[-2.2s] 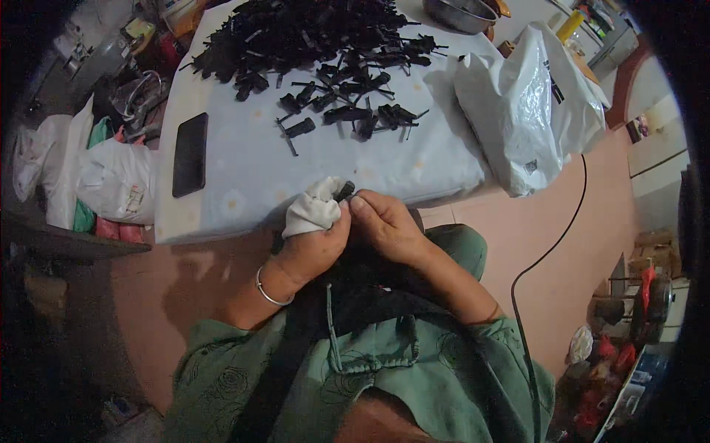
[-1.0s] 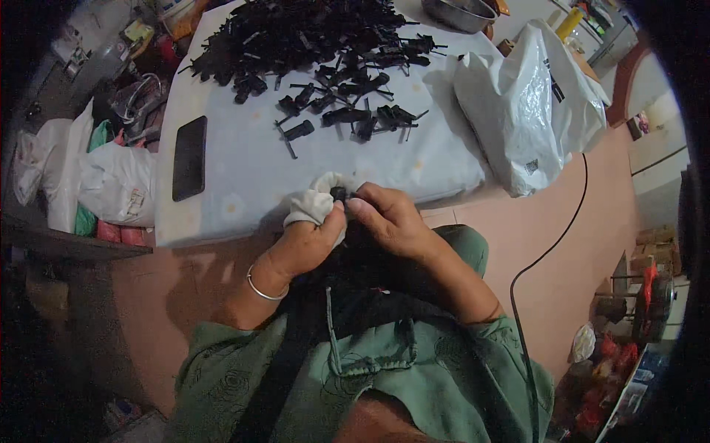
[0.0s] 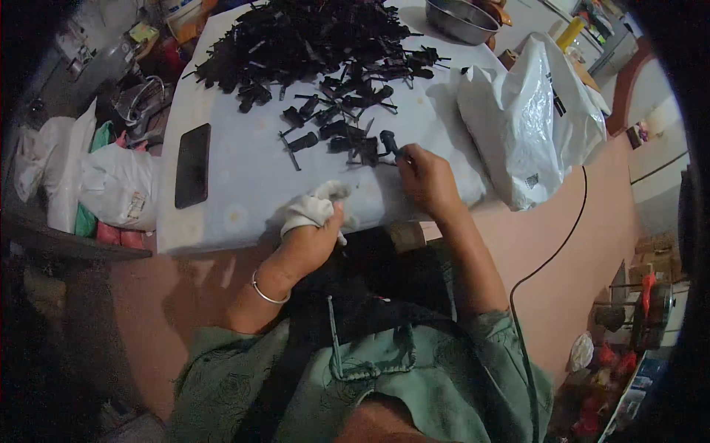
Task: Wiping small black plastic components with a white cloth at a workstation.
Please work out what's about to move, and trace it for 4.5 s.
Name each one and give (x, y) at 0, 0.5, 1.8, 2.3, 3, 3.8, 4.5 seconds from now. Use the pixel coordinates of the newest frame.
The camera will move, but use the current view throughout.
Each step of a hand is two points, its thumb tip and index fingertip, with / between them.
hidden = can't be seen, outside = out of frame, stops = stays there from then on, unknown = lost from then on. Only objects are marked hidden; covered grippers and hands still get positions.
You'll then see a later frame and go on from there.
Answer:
white cloth: (311, 209) (303, 203) (313, 213) (328, 222) (313, 207) (313, 215) (307, 206)
black plastic component: (388, 141) (340, 189) (336, 200) (351, 210) hidden hidden hidden
black plastic component: (368, 151) (368, 151) (368, 151) (368, 151) (343, 192) (348, 208) (331, 193)
left hand: (341, 207)/(342, 197) (340, 194)/(342, 186) (336, 208)/(339, 196) (349, 226)/(353, 205) (351, 203)/(350, 186) (351, 217)/(354, 196) (339, 206)/(339, 193)
right hand: (397, 163)/(400, 157) (352, 226)/(363, 214) (364, 220)/(365, 212) (352, 216)/(362, 228) (376, 227)/(374, 218) (357, 215)/(368, 224) (366, 219)/(366, 212)

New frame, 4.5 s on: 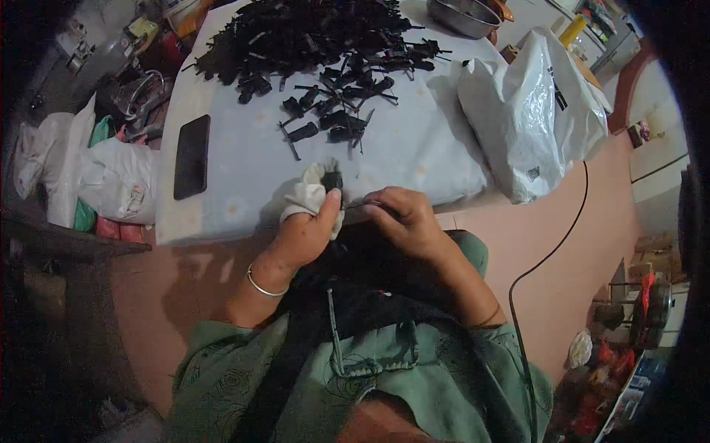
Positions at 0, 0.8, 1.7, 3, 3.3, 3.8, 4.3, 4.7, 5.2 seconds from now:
white cloth: (307, 196) (319, 217) (291, 198) (309, 211) (314, 217) (298, 196) (318, 210) (305, 210) (301, 181)
black plastic component: (332, 182) (342, 202) hidden hidden hidden hidden hidden hidden hidden
black plastic component: (356, 127) (356, 127) (349, 149) (346, 201) (345, 202) (322, 183) (340, 200) (342, 203) hidden
black plastic component: (338, 134) (338, 134) (338, 134) (338, 134) (338, 134) (338, 134) (338, 134) (338, 134) (334, 167)
left hand: (340, 196)/(340, 184) (349, 218)/(351, 200) (322, 193)/(320, 177) (351, 213)/(355, 195) (345, 210)/(346, 201) (330, 195)/(333, 176) (345, 213)/(346, 191) (346, 209)/(347, 193) (334, 179)/(331, 162)
right hand: (367, 209)/(367, 202) (347, 203)/(354, 220) (373, 157)/(383, 156) (357, 195)/(371, 207) (351, 202)/(356, 218) (360, 213)/(360, 208) (349, 207)/(360, 217) (371, 168)/(376, 171) (360, 204)/(354, 190)

